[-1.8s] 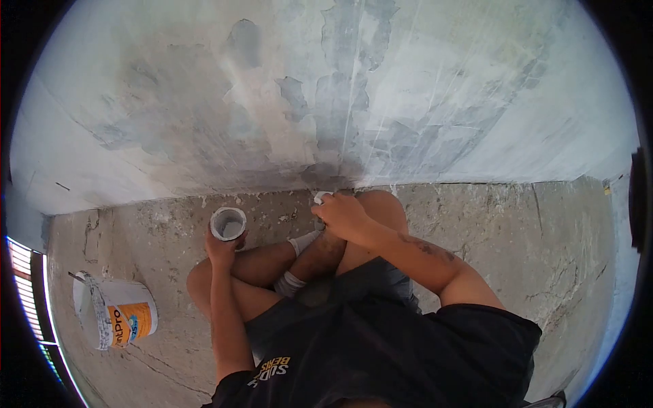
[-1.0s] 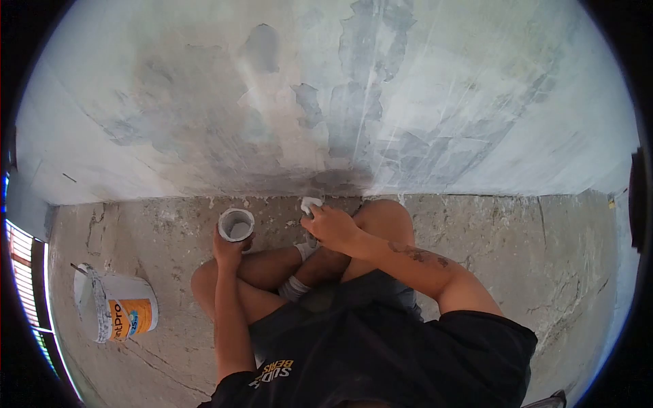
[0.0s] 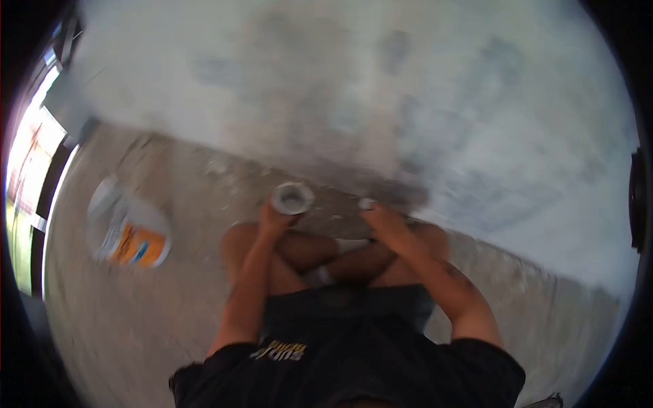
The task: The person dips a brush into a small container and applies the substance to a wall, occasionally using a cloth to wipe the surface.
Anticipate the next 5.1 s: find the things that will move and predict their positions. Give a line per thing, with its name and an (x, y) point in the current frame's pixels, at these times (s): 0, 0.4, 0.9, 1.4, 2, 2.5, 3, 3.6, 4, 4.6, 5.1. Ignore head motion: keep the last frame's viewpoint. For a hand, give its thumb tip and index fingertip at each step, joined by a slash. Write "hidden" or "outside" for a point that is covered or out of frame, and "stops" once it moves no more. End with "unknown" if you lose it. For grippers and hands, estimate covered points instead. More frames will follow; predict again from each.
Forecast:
paint-stained paintbrush: (367, 206) (380, 202) (379, 207) (383, 209) (397, 213) (399, 206) (389, 202) (398, 200) (480, 135) (393, 205) (376, 201)
right hand: (374, 227)/(368, 218) (376, 220)/(373, 213) (371, 221)/(372, 219) (374, 220)/(374, 216) (378, 224)/(380, 222) (381, 219)/(384, 216) (376, 215)/(375, 214) (391, 218)/(387, 210) (482, 163)/(474, 139) (380, 224)/(386, 219) (372, 219)/(370, 214)

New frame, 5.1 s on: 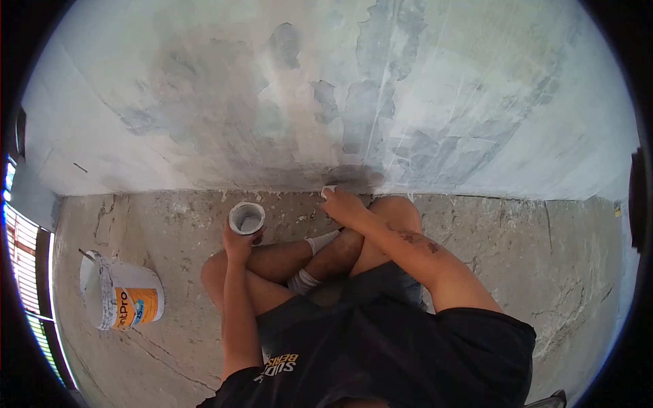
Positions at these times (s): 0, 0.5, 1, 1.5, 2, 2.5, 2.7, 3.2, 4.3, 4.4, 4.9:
paint-stained paintbrush: (329, 192) (327, 126) (334, 203) hidden (404, 103) (456, 39) (470, 46) (500, 13) hidden hidden (353, 136)
right hand: (330, 211)/(327, 206) (337, 162)/(339, 160) (342, 221)/(336, 216) outside (432, 118)/(424, 113) (477, 71)/(459, 52) (499, 75)/(484, 55) (524, 32)/(513, 21) unknown

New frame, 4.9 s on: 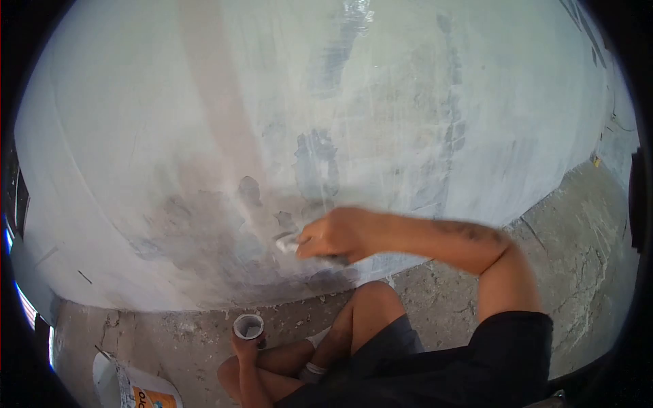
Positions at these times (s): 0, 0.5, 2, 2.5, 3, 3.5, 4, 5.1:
small paint cup: (249, 328) (252, 326) (255, 326) (265, 327) (250, 323) (247, 325) stops
paint-stained paintbrush: (298, 248) (460, 191) (274, 315) (276, 320) (309, 283) (494, 140) (471, 198) (479, 183)
right hand: (329, 253)/(306, 252) (460, 205)/(462, 200) (288, 323)/(279, 316) (278, 319)/(278, 318) (316, 279)/(315, 277) (509, 156)/(503, 143) (484, 195)/(479, 193) (488, 192)/(484, 188)

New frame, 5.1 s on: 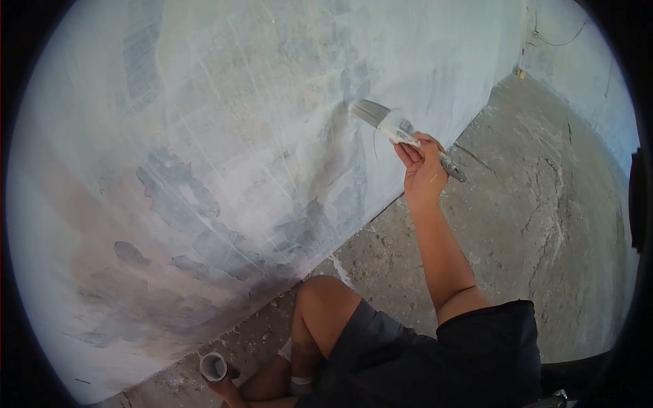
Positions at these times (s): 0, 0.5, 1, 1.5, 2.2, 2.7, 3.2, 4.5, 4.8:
paint-stained paintbrush: (404, 135) (385, 218) (382, 216) (399, 163) (381, 227) (381, 231) (351, 258) (376, 260) (363, 265)
right hand: (420, 145)/(413, 140) (393, 216)/(392, 214) (392, 215)/(388, 213) (413, 173)/(408, 170) (387, 229)/(384, 228) (388, 230)/(386, 229) (358, 263)/(356, 259) (399, 265)/(398, 266) (377, 276)/(373, 279)

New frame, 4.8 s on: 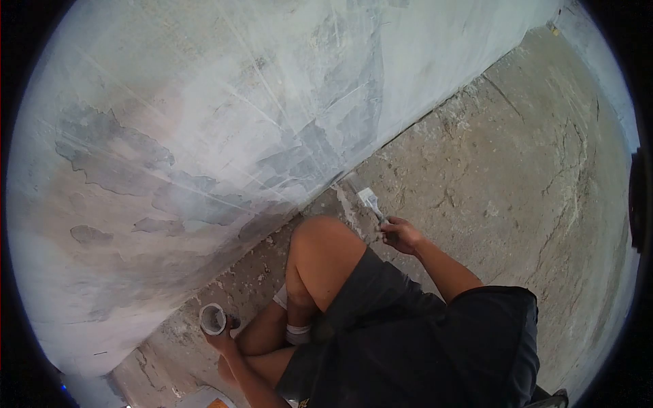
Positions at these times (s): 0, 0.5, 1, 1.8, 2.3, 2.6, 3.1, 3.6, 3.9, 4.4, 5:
small paint cup: (213, 319) (214, 320) (213, 319) (213, 320) (214, 320) (214, 320) (214, 319) (215, 318) (217, 318) (221, 320) (229, 319)
paint-stained paintbrush: (371, 202) (338, 208) (338, 208) (328, 211) (391, 172) (358, 187) (413, 145) (375, 179) (347, 183) (222, 307) (229, 316)
right hand: (387, 218)/(382, 221) (348, 220)/(353, 219) (352, 221)/(354, 214) (345, 225)/(343, 220) (388, 189)/(391, 187) (368, 203)/(371, 197) (421, 155)/(423, 154) (391, 190)/(393, 185) (373, 198)/(370, 187) (237, 295)/(225, 292) (236, 307)/(237, 303)

